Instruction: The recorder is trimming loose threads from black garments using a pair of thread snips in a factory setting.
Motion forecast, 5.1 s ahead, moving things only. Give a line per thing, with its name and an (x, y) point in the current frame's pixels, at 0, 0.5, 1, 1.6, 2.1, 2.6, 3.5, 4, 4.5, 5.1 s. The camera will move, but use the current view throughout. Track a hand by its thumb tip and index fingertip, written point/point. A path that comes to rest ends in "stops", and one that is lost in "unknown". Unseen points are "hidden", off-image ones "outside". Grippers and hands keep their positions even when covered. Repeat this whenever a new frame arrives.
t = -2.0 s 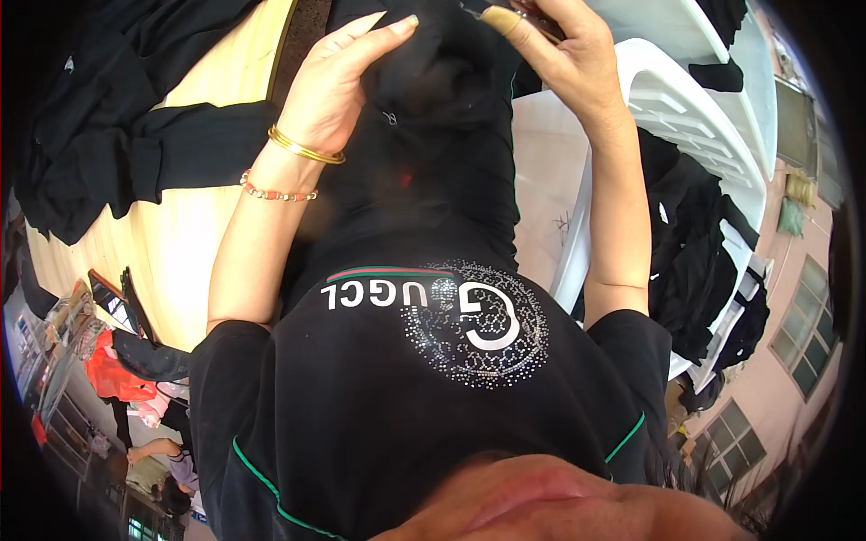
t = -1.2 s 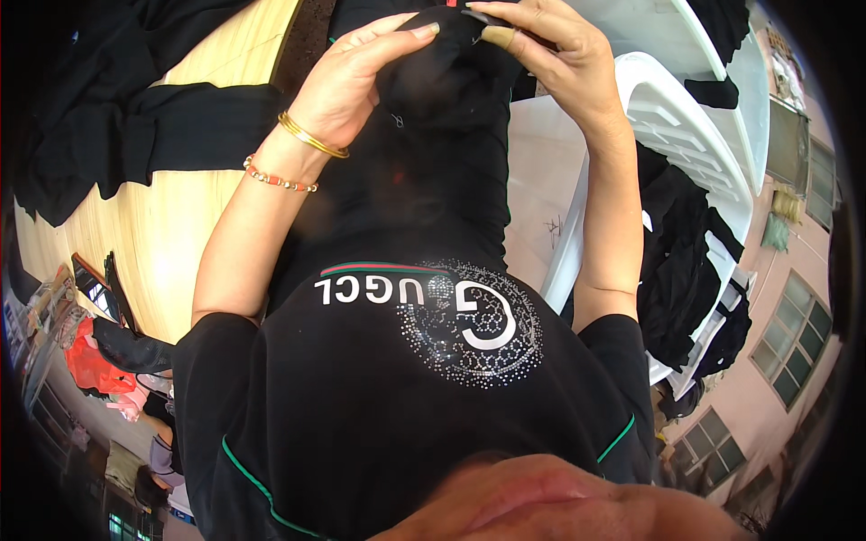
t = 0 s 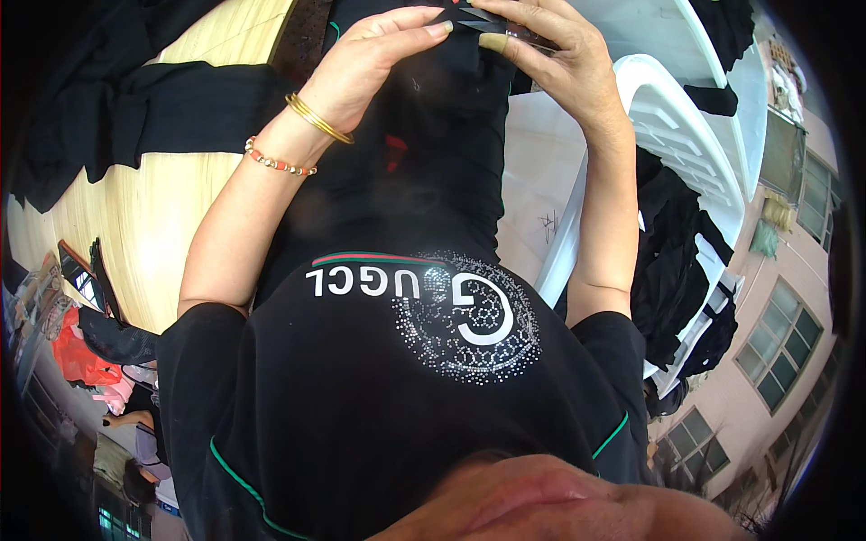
thread snips: (498, 26) (502, 20) (513, 26) hidden hidden (537, 26) (490, 35) hidden hidden hidden
black garment: (440, 81) (442, 83) (450, 83) (470, 81) (476, 69) (458, 68) (450, 80) outside hidden hidden
left hand: (424, 30)/(442, 17) (422, 32)/(441, 20) (449, 65)/(446, 21) (449, 55)/(463, 37) (451, 50)/(461, 37) (436, 38)/(448, 27) (437, 41)/(448, 28) unknown
right hand: (489, 40)/outside (495, 32)/(488, 8) (489, 26)/(516, 34) (519, 11)/(538, 23) (529, 1)/(546, 17) (510, 21)/(513, 3) (490, 46)/(482, 19) outside outside (546, 39)/(549, 35)

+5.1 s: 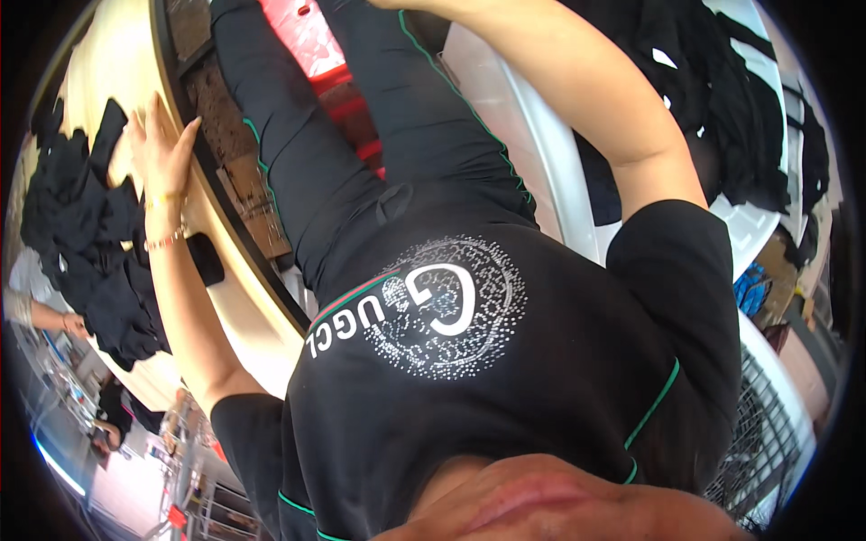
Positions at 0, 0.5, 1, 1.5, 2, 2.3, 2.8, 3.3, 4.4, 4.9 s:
thread snips: hidden hidden hidden outside outside outside hidden hidden (450, 38) (440, 26)
left hand: (189, 119)/(154, 90) (199, 112)/(159, 90) (185, 110)/(163, 77) (198, 108)/(160, 87) (204, 96)/(163, 79) (216, 94)/(169, 78) (197, 49)/(155, 33) (172, 59)/(132, 51) (144, 87)/(109, 75) unknown
right hand: outside outside outside outside outside outside outside (446, 41)/(445, 45) (434, 41)/(434, 42) (421, 26)/(419, 28)

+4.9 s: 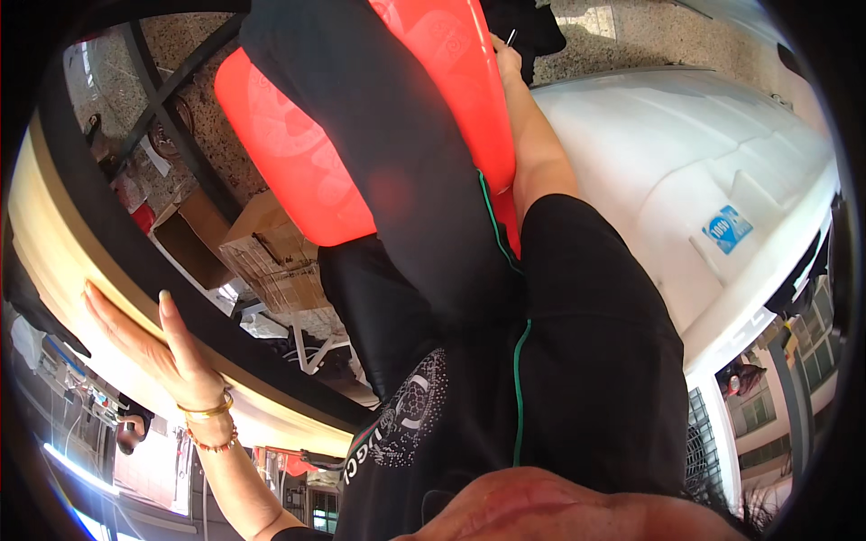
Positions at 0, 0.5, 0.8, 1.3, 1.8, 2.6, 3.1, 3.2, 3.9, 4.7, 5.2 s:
thread snips: (510, 38) outside (97, 307) hidden hidden hidden hidden hidden (490, 47) hidden hidden
black garment with white thread: (521, 30) (536, 24) hidden (164, 163) (172, 183) (158, 172) (156, 203) (156, 191) (143, 255) (184, 209) outside
right hand: (487, 35)/(483, 34) outside (97, 424)/(62, 390) outside (489, 53)/(488, 54) (460, 46)/(460, 47) (495, 57)/(496, 57) (492, 59)/(493, 59) (467, 58)/(469, 59) (89, 288)/(72, 253) unknown

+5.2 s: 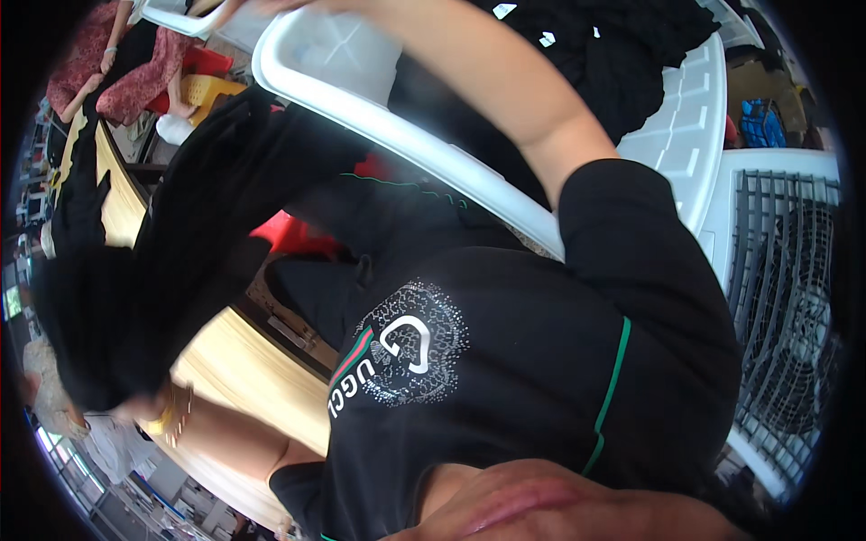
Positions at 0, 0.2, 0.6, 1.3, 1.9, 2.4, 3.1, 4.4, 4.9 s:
thread snips: hidden hidden (583, 58) (609, 86) (546, 38) (519, 30) (509, 4) (488, 38) (415, 31)
black garment with white thread: (176, 230) (259, 262) (266, 271) (261, 301) (281, 238) (281, 238) (281, 238) (281, 238) hidden
black garment: hidden hidden hidden hidden hidden (505, 84) (432, 69) (290, 160) (283, 112)
black garment: hidden hidden hidden hidden hidden hidden hidden (456, 101) (405, 71)
left hand: (103, 340)/(87, 319) (145, 430)/(116, 416) (165, 438)/(146, 428) (186, 456)/(183, 446) (135, 314)/(130, 302) (164, 330)/(162, 322) (285, 95)/(285, 61) (348, 261)/(324, 223) (258, 189)/(244, 159)
right hand: (194, 18)/(180, 24) outside (565, 53)/(568, 57) (585, 78)/(606, 100) (519, 34)/(545, 39) (492, 30)/(504, 39) (470, 51)/(445, 21) (464, 41)/(481, 48) (389, 48)/(390, 47)

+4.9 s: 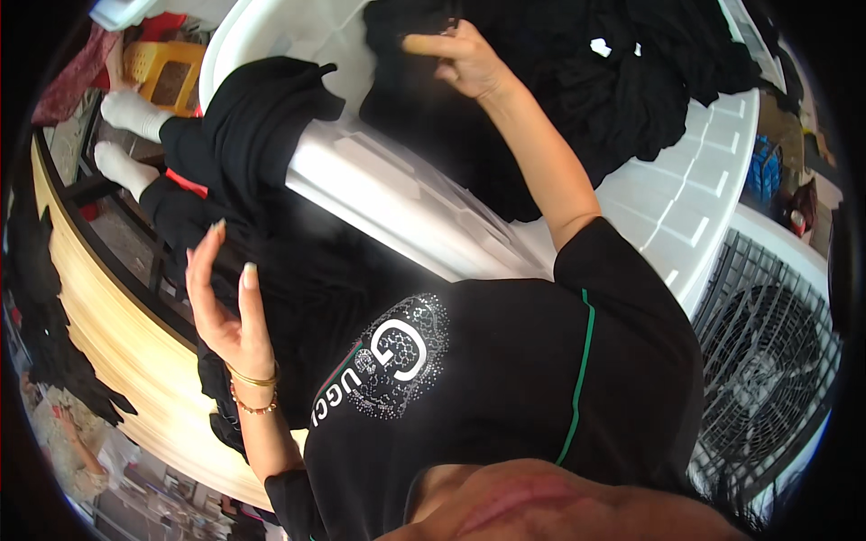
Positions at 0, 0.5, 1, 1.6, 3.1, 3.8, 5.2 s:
thread snips: (449, 28) outside hidden hidden hidden hidden hidden
black garment: (419, 74) (204, 175) (237, 298) (248, 330) hidden hidden hidden
black garment with white tag: hidden hidden hidden (539, 118) (269, 168) (318, 161) hidden
black garment: hidden hidden hidden hidden (639, 96) (627, 100) outside
left hand: (241, 268)/(215, 230) (126, 286)/(93, 276) (180, 354)/(163, 303) (157, 327)/(153, 290) (163, 397)/(157, 373) (139, 289)/(135, 233) outside/(124, 520)
right hand: (407, 47)/(408, 44) outside/(236, 15) (574, 127)/(565, 73) (554, 118)/(557, 93) (601, 105)/(646, 116) (593, 100)/(593, 96) outside

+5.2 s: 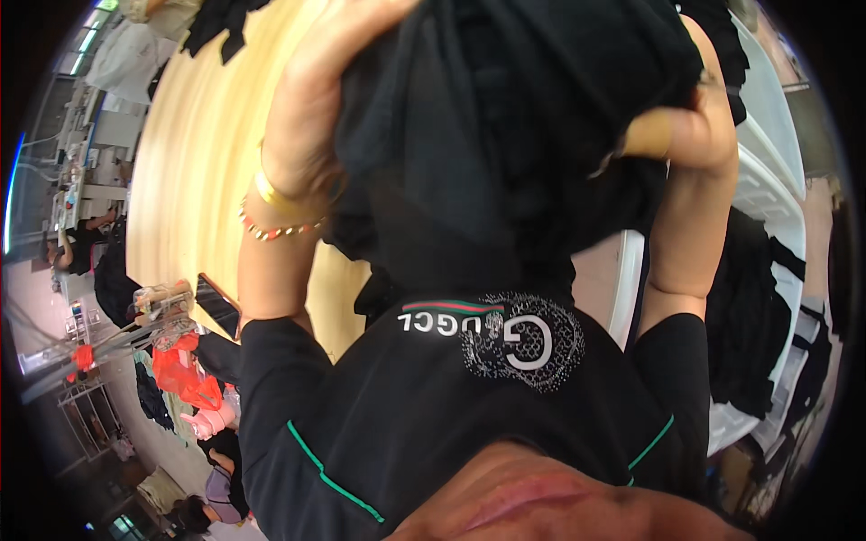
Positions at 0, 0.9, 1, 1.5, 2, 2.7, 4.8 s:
thread snips: hidden (634, 144) (652, 127) hidden hidden (513, 153) (613, 109)
black garment: (514, 95) (571, 174) (579, 161) (679, 106) (508, 110) (485, 166) (536, 152)
bundle of black garments: (467, 176) (459, 205) (464, 205) (384, 232) stops
left hand: (358, 12)/outside (512, 116)/(523, 82) (512, 114)/(529, 78) (575, 87)/(584, 67) (322, 54)/(356, 33) (445, 113)/(464, 92) (489, 156)/(514, 127)
right hand: (607, 88)/(595, 43) (614, 148)/(617, 151) (637, 134)/(635, 140) unknown

